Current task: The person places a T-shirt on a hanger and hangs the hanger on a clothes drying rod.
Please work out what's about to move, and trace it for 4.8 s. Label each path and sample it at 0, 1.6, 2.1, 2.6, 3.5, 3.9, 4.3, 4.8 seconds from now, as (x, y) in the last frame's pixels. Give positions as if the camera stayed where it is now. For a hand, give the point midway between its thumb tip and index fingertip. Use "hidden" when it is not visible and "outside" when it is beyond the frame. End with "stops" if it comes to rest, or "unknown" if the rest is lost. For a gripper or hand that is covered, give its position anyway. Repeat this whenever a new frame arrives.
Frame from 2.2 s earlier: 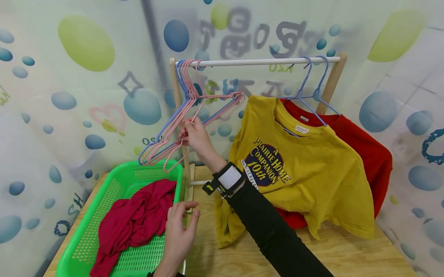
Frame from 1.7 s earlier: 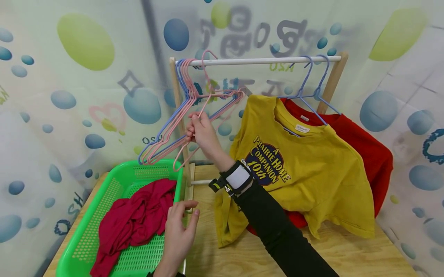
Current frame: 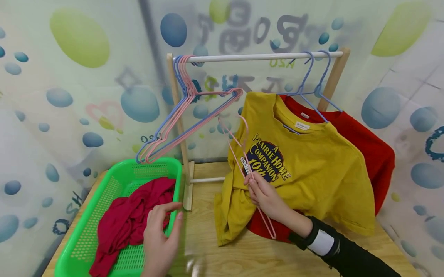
pink plastic hanger: (244, 154) (256, 163) (256, 163) (263, 160) (283, 152) (284, 153) (281, 154) (280, 154)
magenta T-shirt: (132, 218) (138, 221) (137, 220) (137, 211) (219, 195) (213, 219) (214, 222) (219, 226)
left hand: (186, 210) (148, 201) (146, 202) (141, 185) (229, 167) (243, 201) (235, 195) (212, 239)
right hand: (251, 182) (277, 190) (279, 190) (286, 189) (303, 184) (304, 186) (301, 186) (300, 186)

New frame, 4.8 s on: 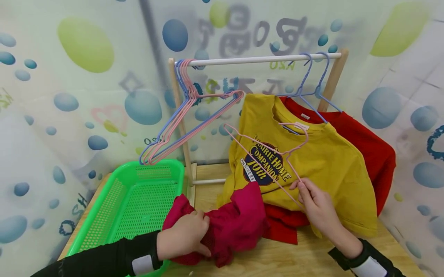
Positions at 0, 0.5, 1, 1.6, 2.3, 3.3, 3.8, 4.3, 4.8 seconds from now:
pink plastic hanger: (280, 155) (281, 155) (282, 154) (293, 155) (309, 171) (292, 181) stops
magenta T-shirt: (221, 226) (223, 227) (225, 230) (215, 221) (208, 210) (207, 211) (208, 213) (209, 209) (211, 210)
left hand: (213, 239) (225, 253) (227, 265) (223, 201) (206, 172) (204, 167) (205, 172) (195, 160) (196, 164)
right hand: (300, 186) (301, 186) (301, 186) (314, 187) (329, 198) (320, 207) stops

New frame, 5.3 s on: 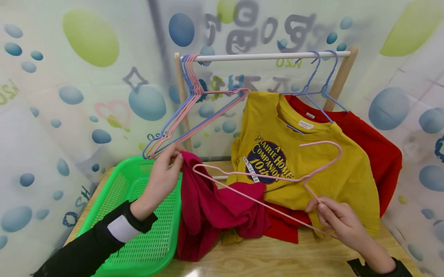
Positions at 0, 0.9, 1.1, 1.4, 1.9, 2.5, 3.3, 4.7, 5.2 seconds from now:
pink plastic hanger: (294, 182) (299, 182) (298, 183) (298, 185) (290, 187) (284, 187) (279, 188) (255, 190) (248, 189)
magenta T-shirt: (214, 206) (206, 206) (207, 207) (208, 208) (209, 212) (208, 214) (211, 216) stops
left hand: (190, 153) (199, 160) (201, 162) (201, 165) (207, 173) (212, 179) (219, 187) (227, 189) (229, 188)
right hand: (320, 208) (323, 208) (322, 210) (322, 211) (314, 211) (310, 210) (306, 209) (285, 209) (279, 208)

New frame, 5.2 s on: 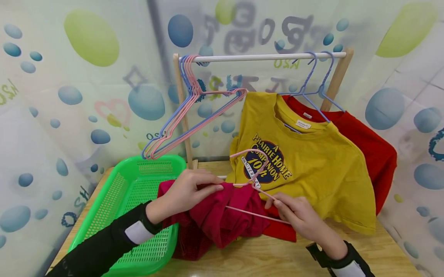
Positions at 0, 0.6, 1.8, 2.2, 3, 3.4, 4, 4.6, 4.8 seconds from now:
pink plastic hanger: (246, 188) (240, 188) (210, 151) (207, 153) (191, 148) (191, 153) (197, 161) (203, 164) (204, 164)
magenta T-shirt: (210, 217) (210, 217) (201, 200) (200, 199) (225, 197) (227, 198) (228, 205) (228, 208) (229, 208)
left hand: (228, 187) (231, 188) (198, 157) (194, 160) (180, 159) (182, 163) (186, 169) (194, 174) (195, 174)
right hand: (277, 206) (271, 206) (247, 206) (247, 197) (305, 178) (313, 181) (311, 184) (307, 185) (307, 186)

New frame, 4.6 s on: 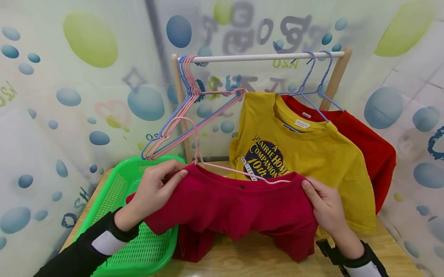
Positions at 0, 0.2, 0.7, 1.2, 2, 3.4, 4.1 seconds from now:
pink plastic hanger: (202, 165) (203, 164) (207, 167) (214, 173) (218, 175) (234, 178) (240, 180)
magenta T-shirt: (228, 209) (228, 209) (227, 210) (227, 214) (226, 216) (234, 216) (237, 217)
left hand: (193, 174) (194, 175) (199, 176) (205, 181) (209, 183) (226, 185) (231, 187)
right hand: (306, 185) (306, 186) (299, 188) (284, 190) (277, 195) (269, 191) (264, 190)

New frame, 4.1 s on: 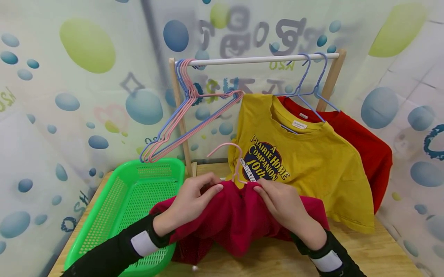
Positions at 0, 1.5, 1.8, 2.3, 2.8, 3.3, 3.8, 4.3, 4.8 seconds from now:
pink plastic hanger: (237, 182) (265, 180) (273, 178) (321, 166) (356, 154) (282, 169) (251, 178) (246, 179) (241, 177)
magenta T-shirt: (234, 218) (237, 215) (239, 214) (256, 208) (281, 205) (259, 216) (248, 220) (246, 221) (245, 220)
left hand: (228, 188) (202, 192) (190, 193) (189, 179) (215, 176) (207, 175) (219, 194) (217, 193) (212, 192)
right hand: (261, 191) (278, 184) (288, 183) (336, 171) unknown

